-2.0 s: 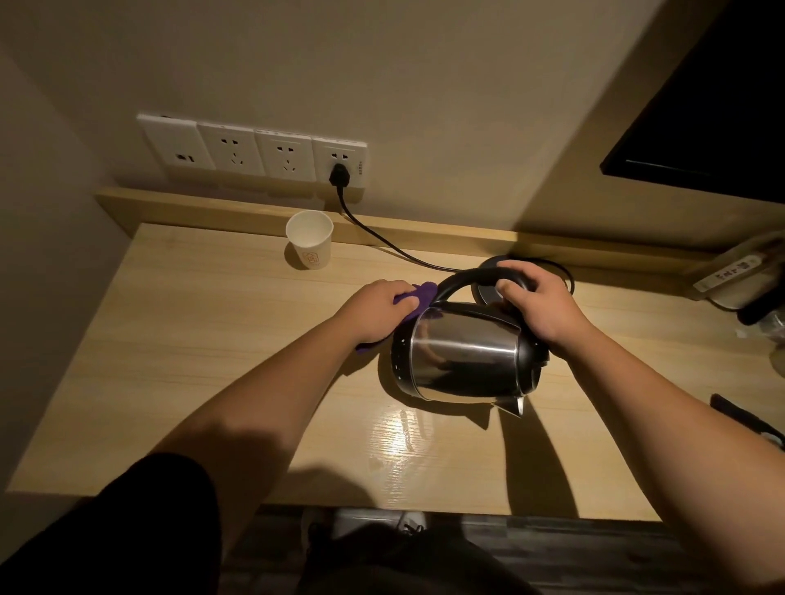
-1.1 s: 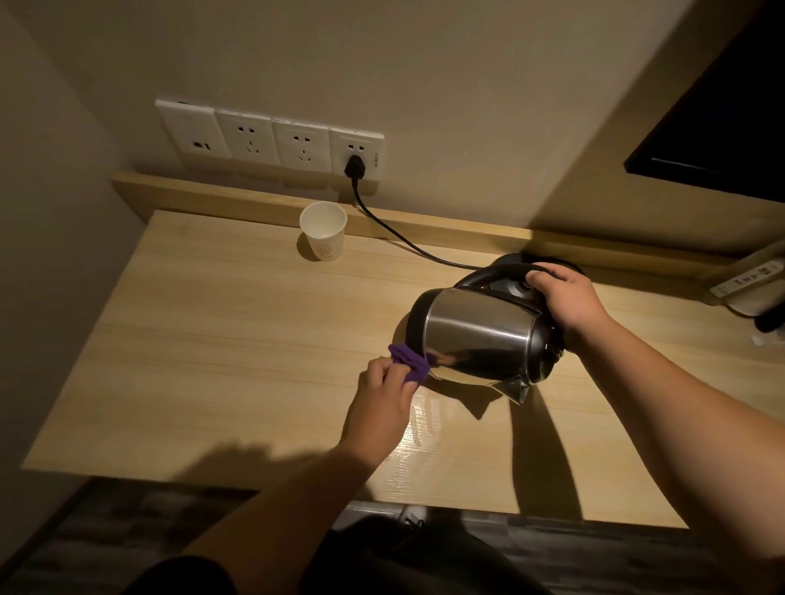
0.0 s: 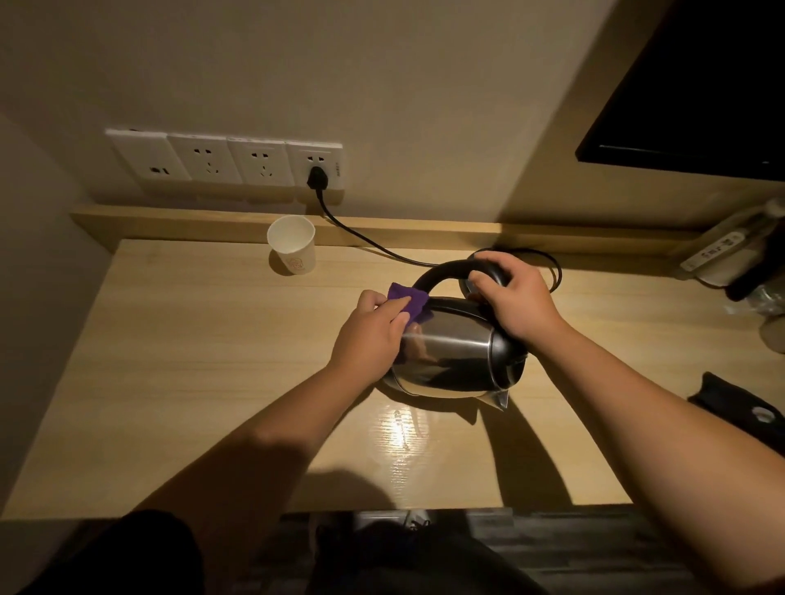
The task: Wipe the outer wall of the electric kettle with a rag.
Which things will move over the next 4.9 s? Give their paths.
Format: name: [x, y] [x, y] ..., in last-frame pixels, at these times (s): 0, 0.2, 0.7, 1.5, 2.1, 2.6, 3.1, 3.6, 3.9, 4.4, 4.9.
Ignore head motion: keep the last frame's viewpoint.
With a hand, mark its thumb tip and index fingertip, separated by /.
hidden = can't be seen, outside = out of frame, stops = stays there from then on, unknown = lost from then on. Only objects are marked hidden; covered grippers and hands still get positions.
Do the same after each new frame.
stainless steel electric kettle: [451, 345] [452, 346] [454, 343] [442, 336] [440, 347] [433, 331] [446, 333] [461, 340] [452, 340] [450, 346] [443, 344]
purple rag: [405, 304] [395, 319] [395, 368] [360, 422] [324, 384] [338, 366] [397, 303] [473, 300] [424, 291] [448, 294] [430, 292]
left hand: [401, 309]/[401, 299] [393, 337]/[390, 313] [396, 394]/[393, 366] [358, 413]/[363, 398] [324, 359]/[329, 349] [336, 341]/[342, 329] [393, 302]/[391, 280] [476, 317]/[474, 287] [420, 284]/[414, 281] [444, 291]/[441, 276] [423, 287]/[424, 275]
right hand: [476, 273]/[476, 252] [476, 274]/[476, 252] [498, 275]/[492, 262] [496, 286]/[496, 293] [494, 287]/[511, 288] [481, 322]/[485, 340] [486, 363]/[479, 354] [485, 371]/[480, 352] [485, 377]/[482, 357] [481, 377]/[481, 354] [478, 375]/[478, 350]

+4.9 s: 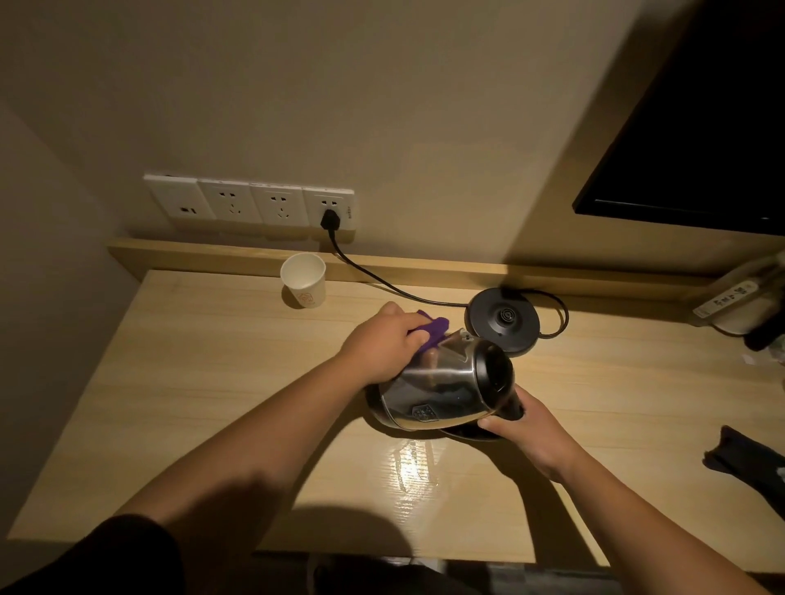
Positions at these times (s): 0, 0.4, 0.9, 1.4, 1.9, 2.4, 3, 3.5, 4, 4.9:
stainless steel electric kettle: [443, 384] [437, 381] [440, 367] [443, 362] [446, 360] [444, 354] [445, 348] [441, 347] [444, 350] [440, 373]
purple rag: [430, 332] [391, 335] [468, 352] [379, 332] [443, 338] [407, 328] [392, 359] [452, 359] [378, 358] [381, 347]
left hand: [424, 327]/[426, 315] [383, 331]/[385, 326] [464, 386]/[468, 348] [374, 339]/[369, 326] [435, 371]/[441, 333] [404, 345]/[402, 316] [388, 395]/[394, 356] [432, 405]/[458, 359] [369, 393]/[381, 353] [376, 356]/[375, 340]
right hand: [476, 418]/[478, 392] [475, 417]/[476, 392] [472, 401]/[472, 384] [474, 400]/[473, 390] [472, 385]/[473, 379] [497, 347]/[473, 368] [515, 351]/[481, 364] [514, 346]/[479, 362] [514, 345]/[480, 360] [509, 357]/[488, 376]

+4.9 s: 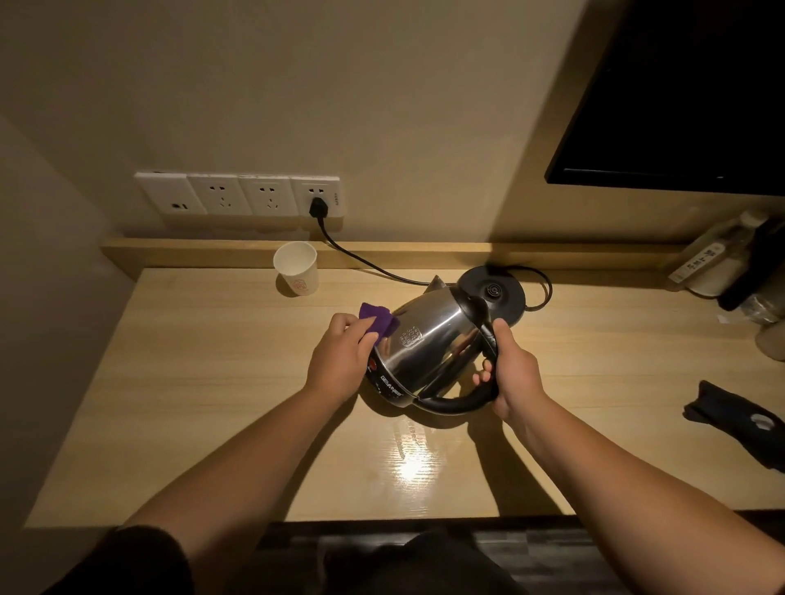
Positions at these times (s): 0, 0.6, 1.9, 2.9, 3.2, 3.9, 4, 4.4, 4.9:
stainless steel electric kettle: [432, 343] [437, 341] [445, 349] [424, 345] [426, 337] [429, 339] [425, 343] [420, 355] [455, 338]
purple rag: [374, 323] [402, 364] [377, 324] [403, 433] [398, 398] [334, 367] [335, 363] [336, 382] [325, 389]
left hand: [370, 331]/[368, 318] [396, 400]/[401, 362] [375, 332]/[379, 325] [401, 440]/[406, 429] [393, 419]/[397, 398] [334, 368]/[332, 355] [334, 361]/[332, 349] [338, 366]/[334, 354] [327, 366]/[329, 357]
right hand: [495, 323]/[476, 343] [502, 327]/[481, 346] [510, 337]/[488, 351] [492, 326]/[471, 346] [491, 319]/[470, 342] [491, 312]/[481, 350] [483, 315]/[483, 354] [457, 337]/[471, 357] [493, 330]/[507, 326]

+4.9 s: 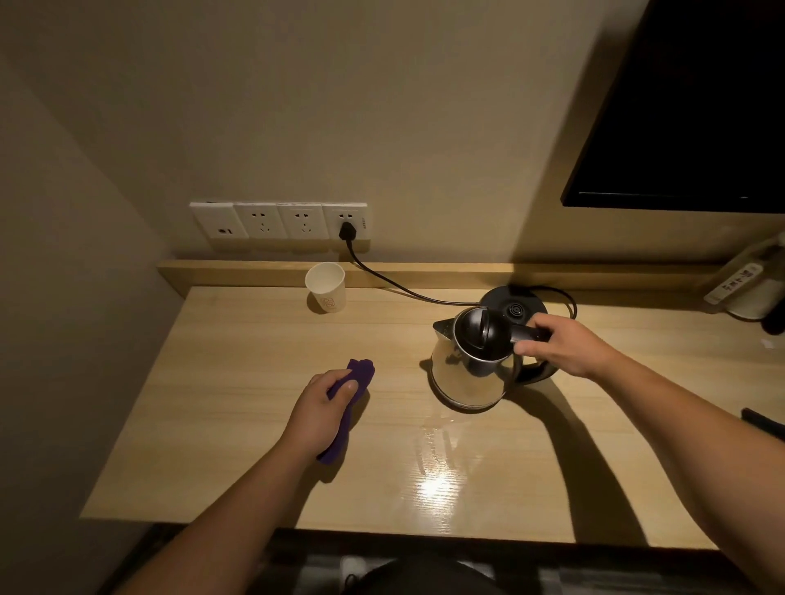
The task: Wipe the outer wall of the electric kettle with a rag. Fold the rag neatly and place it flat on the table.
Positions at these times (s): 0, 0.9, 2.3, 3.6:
stainless steel electric kettle: [475, 356] [500, 361] stops
purple rag: [348, 400] [357, 444] [269, 466] [309, 420]
left hand: [350, 378]/[353, 370] [369, 399]/[377, 402] [252, 455]/[267, 446] [251, 458]/[277, 428]
right hand: [511, 347]/[525, 344] [365, 385]/[361, 343] [292, 470]/[298, 449] [327, 445]/[339, 445]

